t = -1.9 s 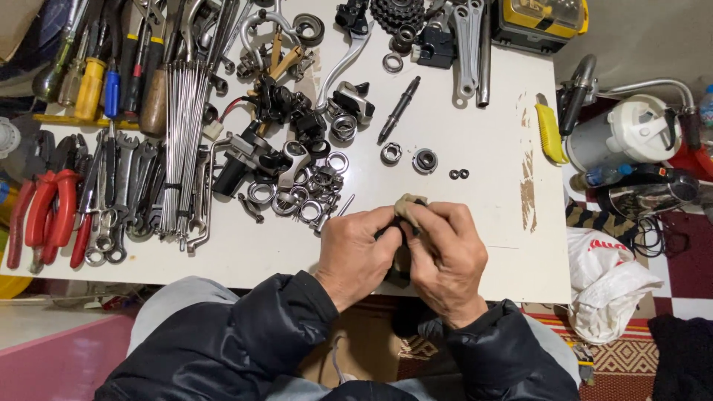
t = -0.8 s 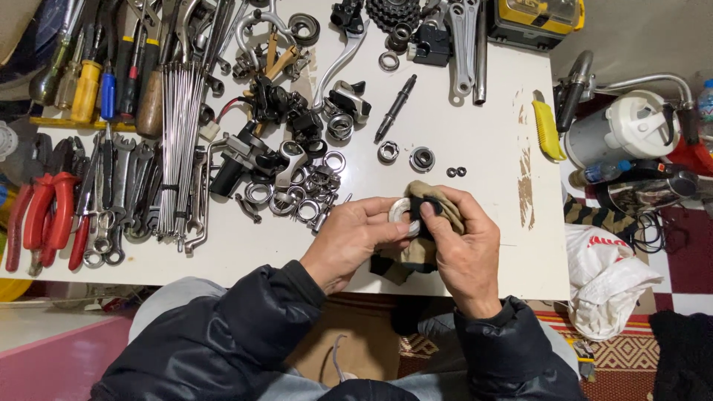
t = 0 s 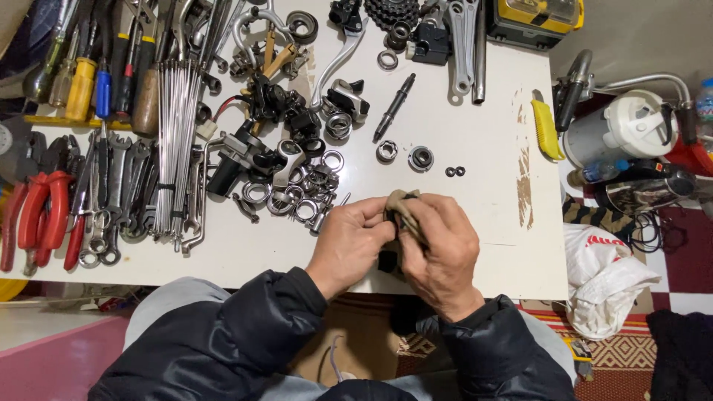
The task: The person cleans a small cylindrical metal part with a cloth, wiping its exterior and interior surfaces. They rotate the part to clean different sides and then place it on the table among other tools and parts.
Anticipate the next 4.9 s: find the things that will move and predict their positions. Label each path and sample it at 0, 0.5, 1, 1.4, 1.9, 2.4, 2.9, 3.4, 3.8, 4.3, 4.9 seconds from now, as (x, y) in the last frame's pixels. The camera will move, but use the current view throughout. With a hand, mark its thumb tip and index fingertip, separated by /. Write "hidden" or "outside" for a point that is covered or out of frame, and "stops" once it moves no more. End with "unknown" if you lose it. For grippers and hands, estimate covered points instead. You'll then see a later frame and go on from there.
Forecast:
camouflage cloth: (404, 217) (406, 214) (403, 211) (411, 214) (409, 220) (401, 212) (406, 212) (405, 215) (417, 225) (426, 221) (423, 215)
left hand: (392, 229)/(404, 205) (398, 229)/(408, 207) (391, 228)/(402, 208) (395, 229)/(403, 207) (394, 230)/(403, 223) (383, 225)/(388, 231) (388, 227)/(392, 205) (384, 224)/(393, 184) (403, 228)/(405, 192) (400, 212)/(402, 206) (405, 217)/(407, 196)
right hand: (405, 213)/(399, 203) (416, 214)/(401, 201) (412, 210)/(401, 203) (414, 205)/(409, 198) (413, 215)/(404, 204) (399, 213)/(395, 195) (404, 210)/(400, 195) (401, 215)/(401, 201) (426, 198)/(422, 199) (438, 195)/(438, 183) (422, 206)/(430, 180)

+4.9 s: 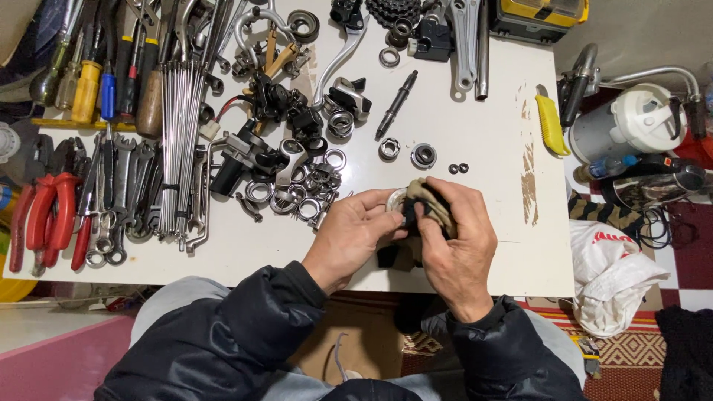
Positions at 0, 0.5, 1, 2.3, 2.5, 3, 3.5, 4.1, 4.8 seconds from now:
camouflage cloth: (422, 213) (405, 216) (403, 218) (414, 213) (421, 208) (420, 209) (420, 213) (426, 210) (433, 204)
silver cylindrical bearing cup: (399, 204) hidden hidden hidden (404, 219) (405, 220) (402, 212) (406, 213) (412, 213)
left hand: (406, 215)/(407, 194) (401, 218)/(414, 192) (403, 220)/(415, 195) (406, 224)/(418, 210) (411, 222)/(419, 206) stops
right hand: (422, 203)/(429, 177) (414, 220)/(402, 203) (410, 217)/(401, 205) (406, 211)/(404, 197) (418, 194)/(413, 182) (419, 197)/(417, 186) (407, 206)/(412, 194) (421, 200)/(427, 192) (440, 190)/(444, 180)

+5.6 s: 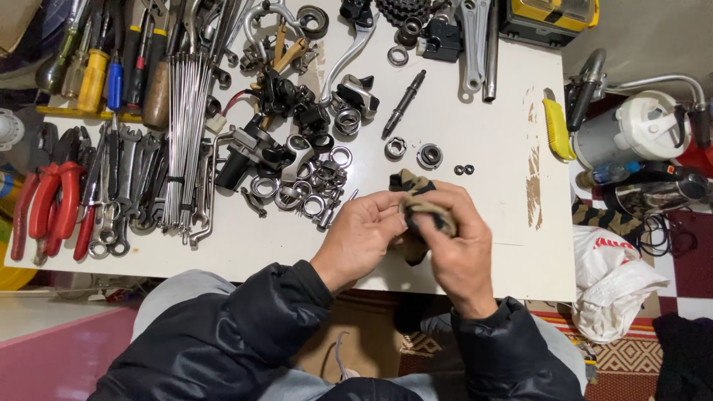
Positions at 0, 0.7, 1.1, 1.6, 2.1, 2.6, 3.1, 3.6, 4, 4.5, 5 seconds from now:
camouflage cloth: (419, 212) (427, 209) (423, 213) (413, 211) (415, 209) (433, 218) (412, 208) (411, 203) (412, 205) (427, 217) (417, 210)
left hand: (412, 218)/(422, 198) (413, 220)/(422, 203) (414, 221)/(426, 203) (399, 225)/(410, 207) (400, 222)/(413, 206) (412, 218)/(418, 205) (402, 222)/(413, 203) (401, 218)/(409, 206) (404, 220)/(411, 207) (411, 213)/(417, 195) (405, 219)/(413, 199)
right hand: (420, 205)/(421, 195) (424, 202)/(426, 194) (417, 207)/(418, 198) (410, 210)/(414, 198) (412, 211)/(416, 197) (434, 206)/(439, 193) (417, 216)/(416, 199) (411, 210)/(414, 198) (418, 205)/(415, 194) (443, 202)/(442, 189) (418, 208)/(417, 199)

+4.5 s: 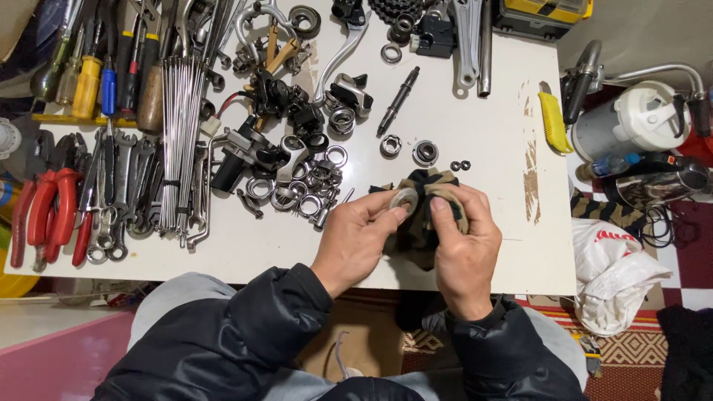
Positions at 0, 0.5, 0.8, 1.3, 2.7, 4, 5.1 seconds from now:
camouflage cloth: (423, 215) (413, 208) (414, 210) (404, 211) (436, 217) (428, 222) (413, 203)
left hand: (407, 211)/(413, 193) (402, 217)/(409, 197) (400, 218)/(409, 198) (399, 218)/(408, 205) (408, 210)/(418, 199) (413, 222)/(414, 202) (404, 230)/(412, 215)
right hand: (439, 199)/(437, 186) (414, 206)/(412, 197) (413, 206)/(411, 197) (411, 200)/(406, 181) (449, 194)/(443, 181) (439, 198)/(438, 182) (407, 215)/(403, 202)

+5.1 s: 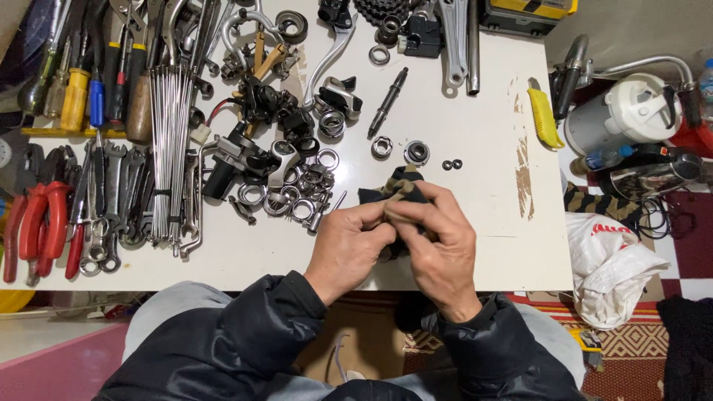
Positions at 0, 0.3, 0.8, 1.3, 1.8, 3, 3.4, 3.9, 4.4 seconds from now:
camouflage cloth: (401, 202) (411, 220) (393, 203) (395, 206) (397, 217) (402, 211) (426, 217) (419, 217) (410, 210)
left hand: (395, 229)/(403, 213) (407, 223)/(409, 204) (388, 223)/(400, 218) (383, 221)/(400, 217) (393, 219)/(404, 212) (393, 230)/(405, 214) (403, 216)/(409, 201) (399, 213)/(411, 200) (396, 204)/(412, 191)
right hand: (396, 214)/(391, 201) (418, 198)/(418, 182) (398, 201)/(393, 185) (402, 207)/(393, 192) (417, 202)/(403, 186) (407, 213)/(406, 193) (442, 192)/(440, 174) (424, 200)/(427, 179) (406, 205)/(407, 193)

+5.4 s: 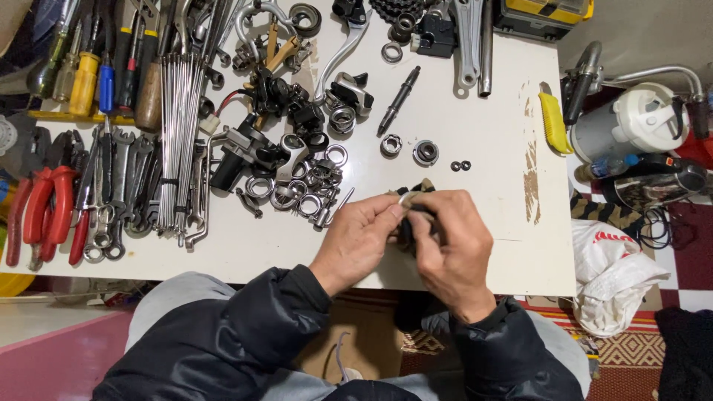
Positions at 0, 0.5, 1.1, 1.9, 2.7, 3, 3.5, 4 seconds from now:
camouflage cloth: (417, 211) (421, 204) (415, 207) (419, 218) (414, 218) (437, 211) (429, 213) (419, 215)
silver cylindrical bearing cup: (405, 200) (403, 197) (402, 194) (405, 208) (412, 209) (415, 209) (412, 211) (406, 215)
left hand: (406, 203)/(427, 203) (399, 200)/(419, 198) (404, 200)/(420, 198) (402, 207)/(420, 207) (400, 215)/(417, 215) (399, 204)/(419, 202) (402, 206)/(422, 205) (405, 210)/(424, 210)
right hand: (412, 208)/(411, 199) (415, 208)/(416, 192) (413, 195)/(413, 182) (419, 197)/(417, 186) (414, 211)/(413, 200) (443, 193)/(444, 182) (430, 195)/(432, 186) (426, 202)/(425, 197)

